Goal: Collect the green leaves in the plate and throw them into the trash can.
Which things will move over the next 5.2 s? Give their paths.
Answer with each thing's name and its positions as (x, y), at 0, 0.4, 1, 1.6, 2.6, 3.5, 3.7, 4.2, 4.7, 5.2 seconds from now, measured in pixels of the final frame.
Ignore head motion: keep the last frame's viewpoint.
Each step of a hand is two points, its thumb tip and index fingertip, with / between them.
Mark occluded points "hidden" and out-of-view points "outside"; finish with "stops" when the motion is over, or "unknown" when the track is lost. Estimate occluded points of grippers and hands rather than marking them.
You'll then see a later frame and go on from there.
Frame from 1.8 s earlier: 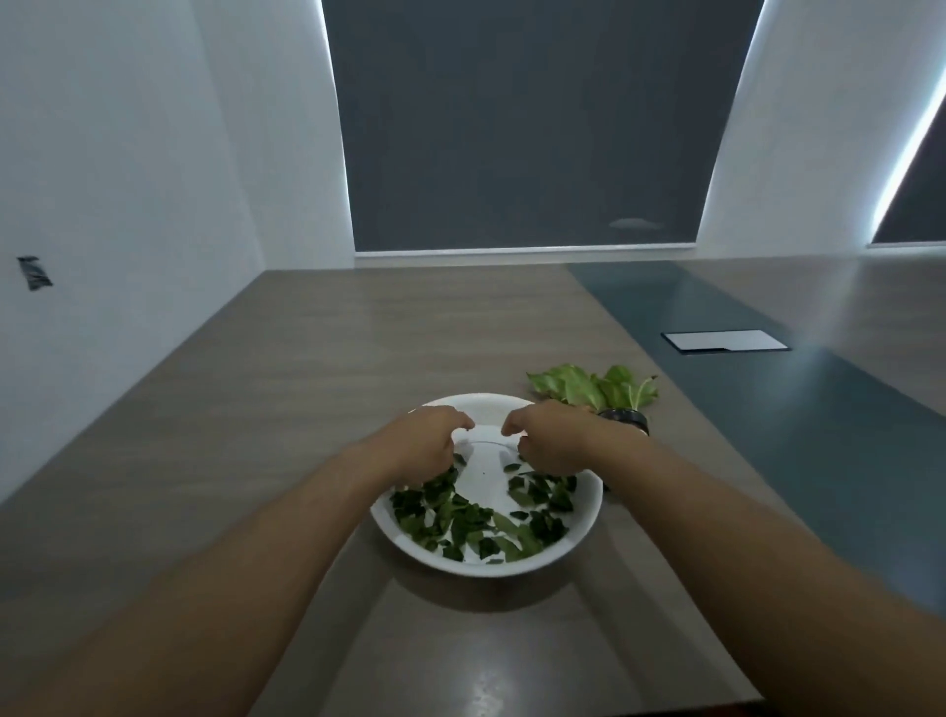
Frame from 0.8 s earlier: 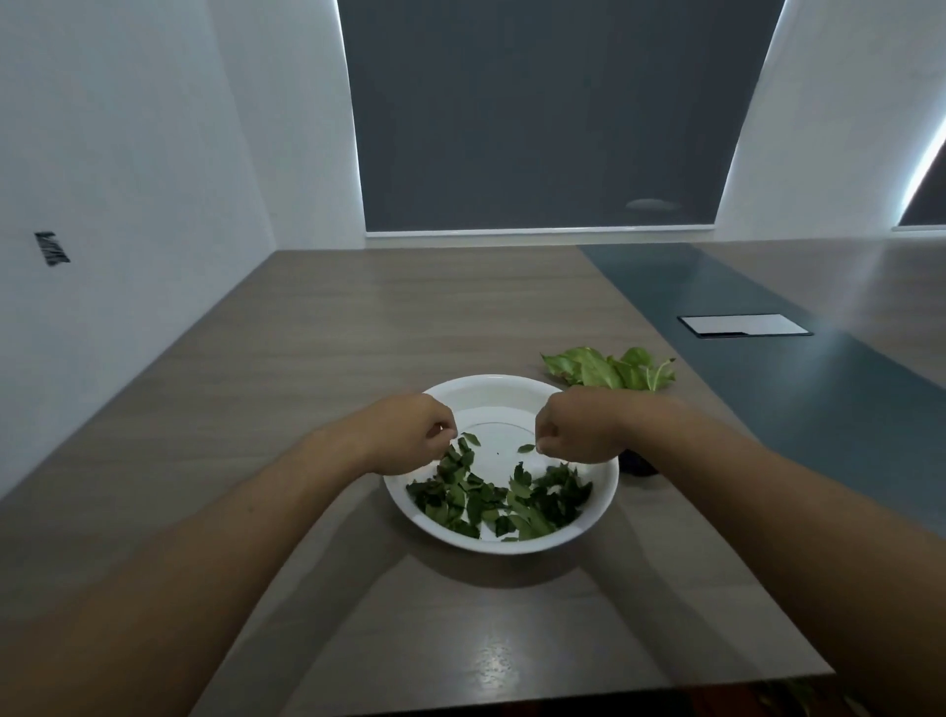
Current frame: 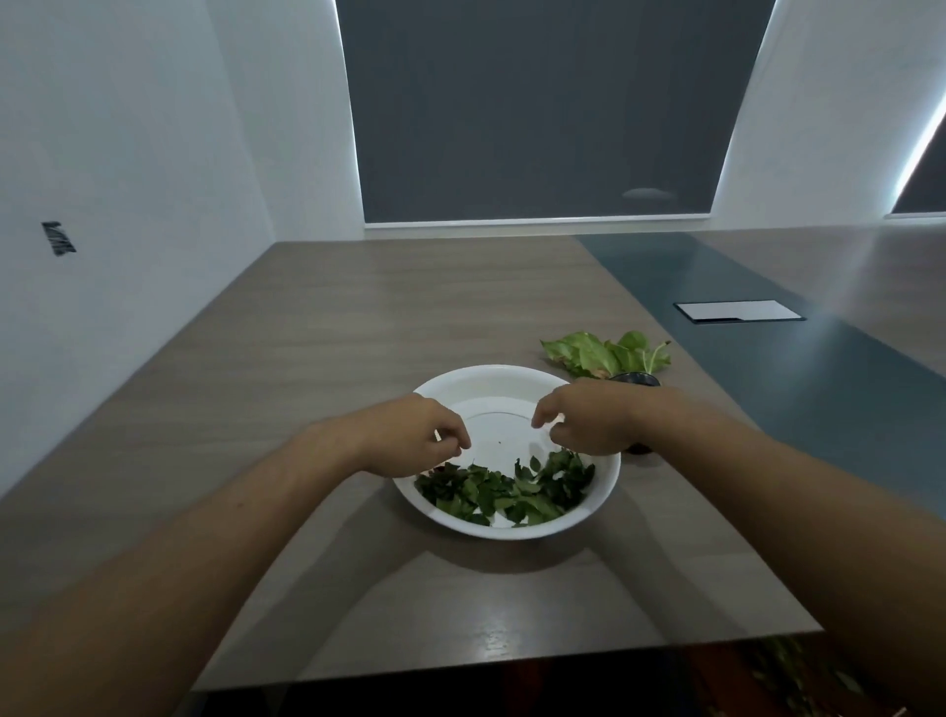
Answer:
bunch of green leaves: (461, 489) (466, 493) (469, 500) (479, 505) (460, 449) (458, 450) (434, 446) (212, 569) outside outside
bunch of green leaves: (551, 485) (536, 500) (533, 503) (520, 505) (527, 433) (516, 439) (491, 436) (264, 532) outside outside
left hand: (453, 438)/(469, 445) (460, 461)/(454, 451) (485, 461)/(481, 464) (489, 512)/(496, 488) (457, 435)/(461, 428) (451, 442)/(454, 436) (422, 442)/(425, 434) (176, 581)/(183, 559) outside outside
right hand: (553, 427)/(534, 426) (545, 468)/(545, 477) (536, 458)/(518, 481) (525, 514)/(511, 489) (529, 424)/(527, 420) (519, 429)/(517, 431) (492, 427)/(490, 427) (262, 524)/(258, 522) outside outside

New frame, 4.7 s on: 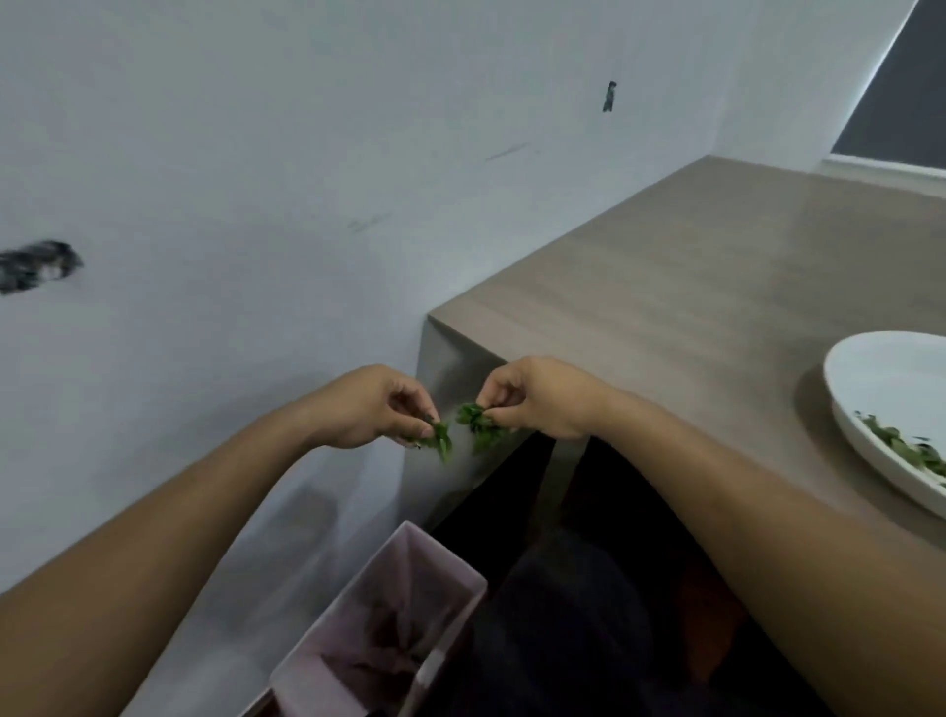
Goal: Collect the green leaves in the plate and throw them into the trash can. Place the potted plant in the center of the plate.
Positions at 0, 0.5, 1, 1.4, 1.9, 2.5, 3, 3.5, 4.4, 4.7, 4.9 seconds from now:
bunch of green leaves: (436, 439) (379, 564) (390, 637) (390, 637) hidden hidden hidden hidden hidden hidden hidden
bunch of green leaves: (479, 423) (424, 541) (404, 633) (404, 633) hidden hidden hidden hidden hidden hidden hidden
left hand: (424, 435)/(428, 426) (363, 566)/(365, 558) (363, 605)/(367, 577) (368, 566)/(367, 571) (477, 399)/(478, 409) (818, 334)/(818, 329) (837, 366)/(862, 332) outside (909, 409)/(892, 419) (903, 415)/(918, 406) (916, 419)/(922, 422)
right hand: (490, 417)/(487, 413) (423, 532)/(420, 530) (411, 552)/(403, 541) (423, 527)/(420, 521) (512, 403)/(506, 395) outside outside outside outside outside outside

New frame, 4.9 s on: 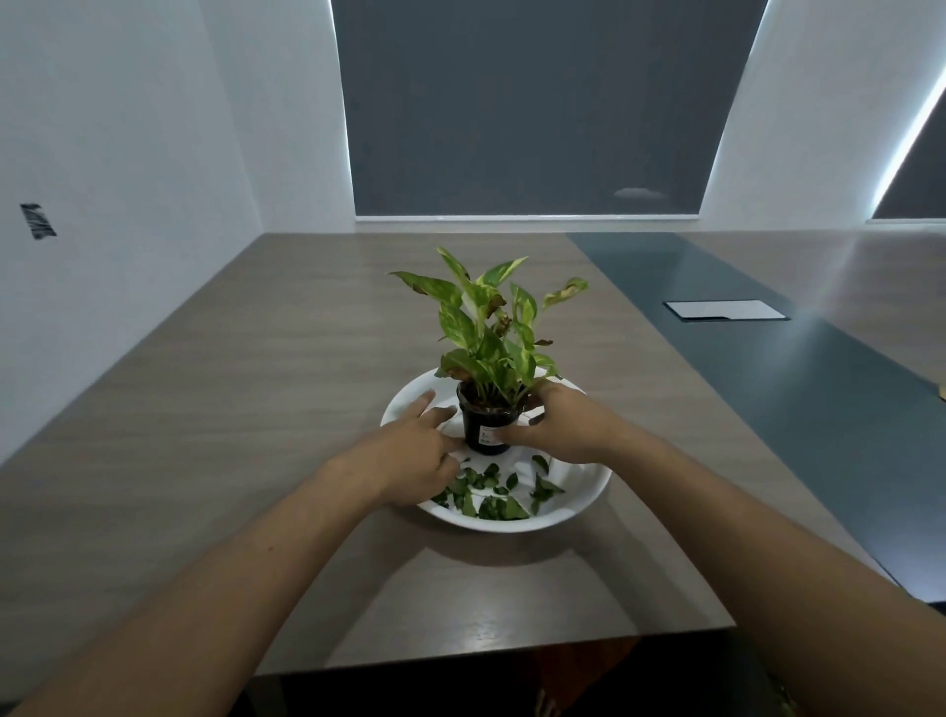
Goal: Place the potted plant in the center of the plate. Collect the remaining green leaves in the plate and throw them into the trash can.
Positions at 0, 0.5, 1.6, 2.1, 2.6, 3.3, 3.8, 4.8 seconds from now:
small bunch of green leaves: (513, 500) (508, 503) (510, 506) (493, 505) (499, 506) (502, 508) (490, 503) (500, 496)
left hand: (455, 454)/(467, 443) (438, 460)/(451, 443) (449, 449)/(470, 456) (433, 453)/(447, 464) (446, 460)/(467, 472) (439, 456)/(451, 466) (473, 509)/(475, 473) (457, 484)/(462, 475)
right hand: (491, 431)/(502, 398) (523, 465)/(509, 471) (527, 460)/(495, 482) (530, 469)/(513, 488) (522, 463)/(498, 472) (531, 472)/(518, 485) (499, 510)/(478, 471) (511, 484)/(503, 478)

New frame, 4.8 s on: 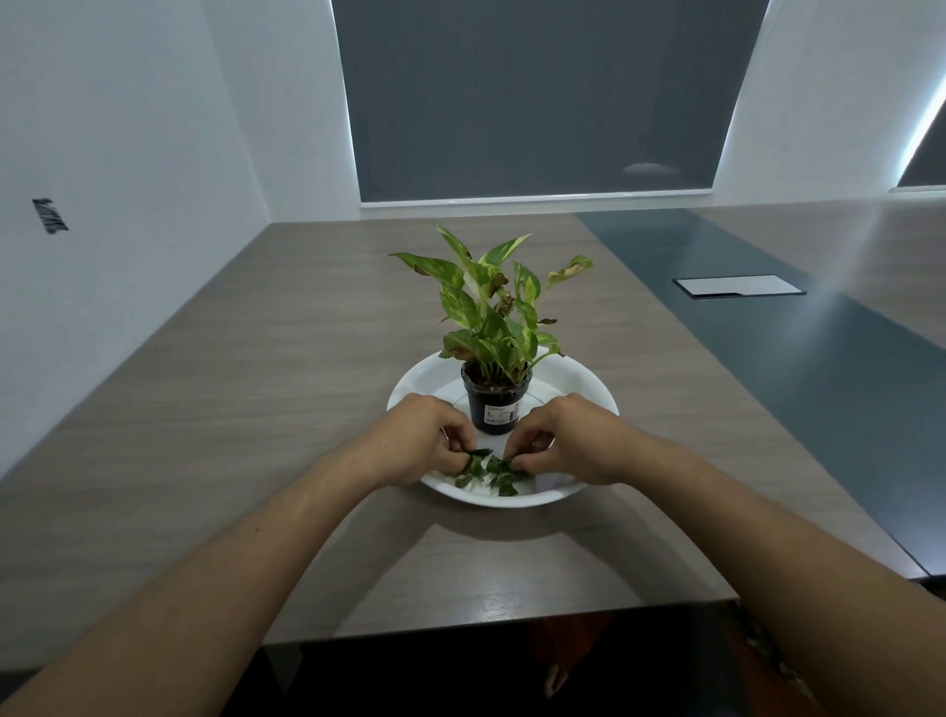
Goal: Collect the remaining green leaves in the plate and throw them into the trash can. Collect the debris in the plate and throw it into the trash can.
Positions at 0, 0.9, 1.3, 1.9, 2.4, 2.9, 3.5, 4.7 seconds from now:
small bunch of green leaves: (475, 470) (385, 441) (219, 526) outside outside outside outside hidden
small bunch of green leaves: (507, 476) (426, 444) (286, 516) outside outside outside outside hidden
left hand: (462, 463)/(467, 454) (356, 456)/(361, 444) (156, 569)/(161, 553) outside outside outside outside (418, 424)/(409, 379)
right hand: (516, 462)/(508, 457) (426, 451)/(424, 449) (253, 542)/(250, 540) outside outside outside outside (493, 447)/(465, 452)

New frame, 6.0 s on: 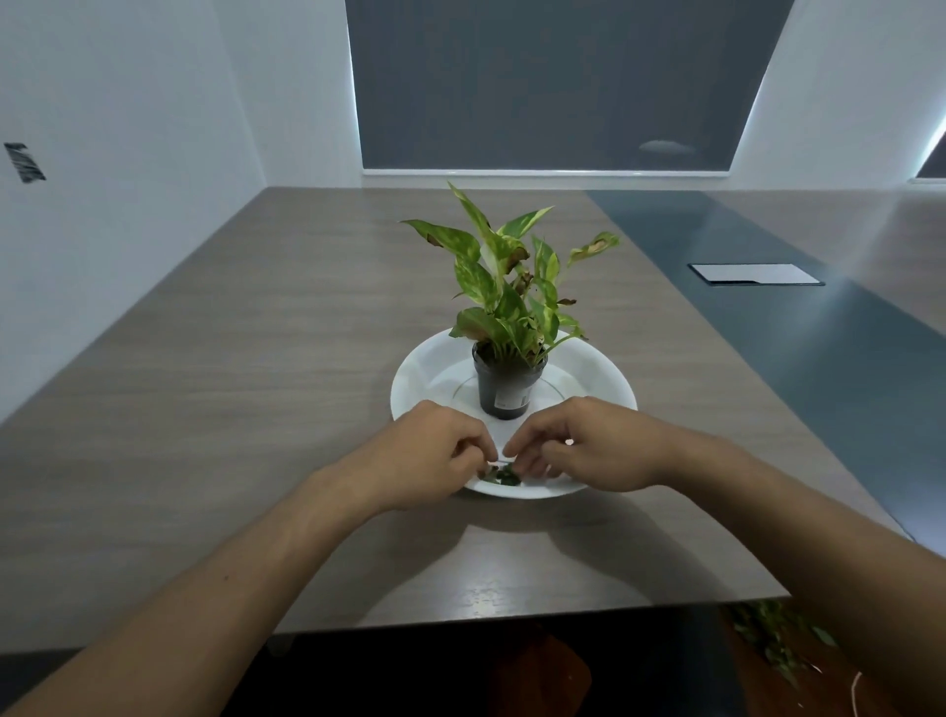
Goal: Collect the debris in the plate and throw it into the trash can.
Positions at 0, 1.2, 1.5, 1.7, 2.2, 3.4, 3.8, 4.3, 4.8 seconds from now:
clump of small leaf debris: (504, 476) (485, 477) (473, 462) (430, 389) (396, 420) (397, 423) (413, 416) (390, 415) (390, 418)
left hand: (467, 445)/(491, 458) (433, 414)/(435, 375) (401, 369)/(423, 358) (376, 377)/(417, 355) (390, 381)/(433, 354) (397, 377)/(436, 359) (400, 378)/(449, 356) (380, 381)/(422, 353) (380, 385)/(423, 356)
right hand: (552, 442)/(513, 450) (496, 474)/(482, 472) (491, 457)/(484, 453) (450, 394)/(451, 387) (429, 378)/(431, 387) (483, 459)/(486, 465) (416, 386)/(418, 398) (465, 426)/(471, 431) (462, 459)/(463, 455)

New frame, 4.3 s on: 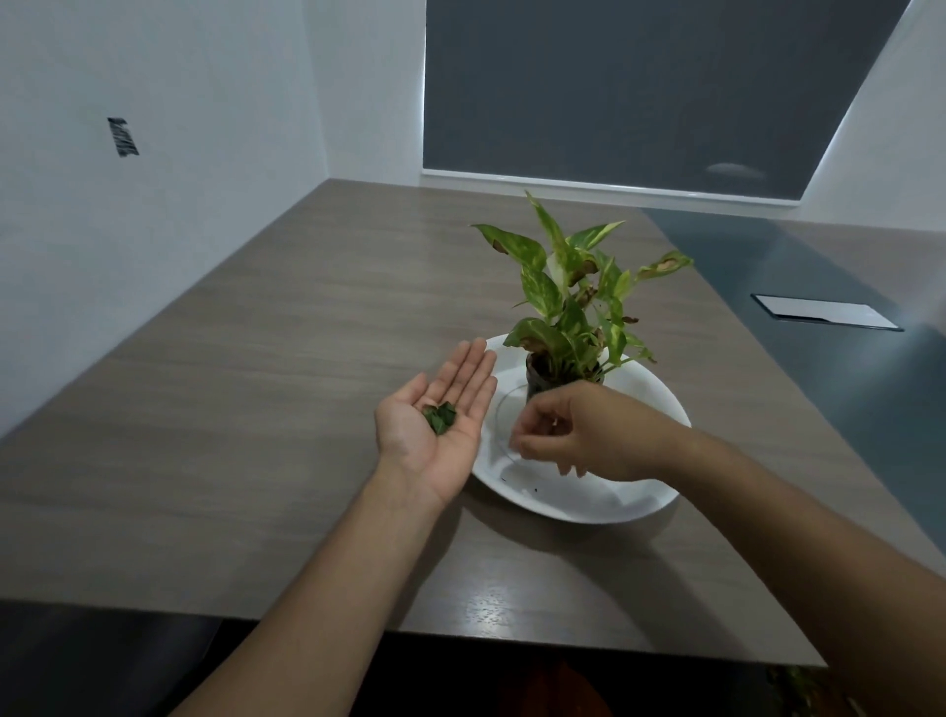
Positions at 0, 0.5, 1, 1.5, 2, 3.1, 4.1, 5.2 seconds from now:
clump of small leaf debris: (439, 417) (439, 420) (437, 421) (438, 422) (466, 423) (458, 418) (360, 451) outside
left hand: (434, 382)/(479, 358) (433, 385)/(479, 361) (431, 387)/(478, 360) (430, 388)/(477, 363) (459, 386)/(507, 365) (456, 382)/(502, 357) (346, 412)/(398, 381) outside
right hand: (518, 439)/(522, 444) (508, 471)/(509, 466) (509, 473)/(512, 467) (511, 474)/(515, 472) (493, 404)/(494, 408) (537, 485)/(537, 482) (354, 429)/(375, 431) (125, 573)/(140, 505)

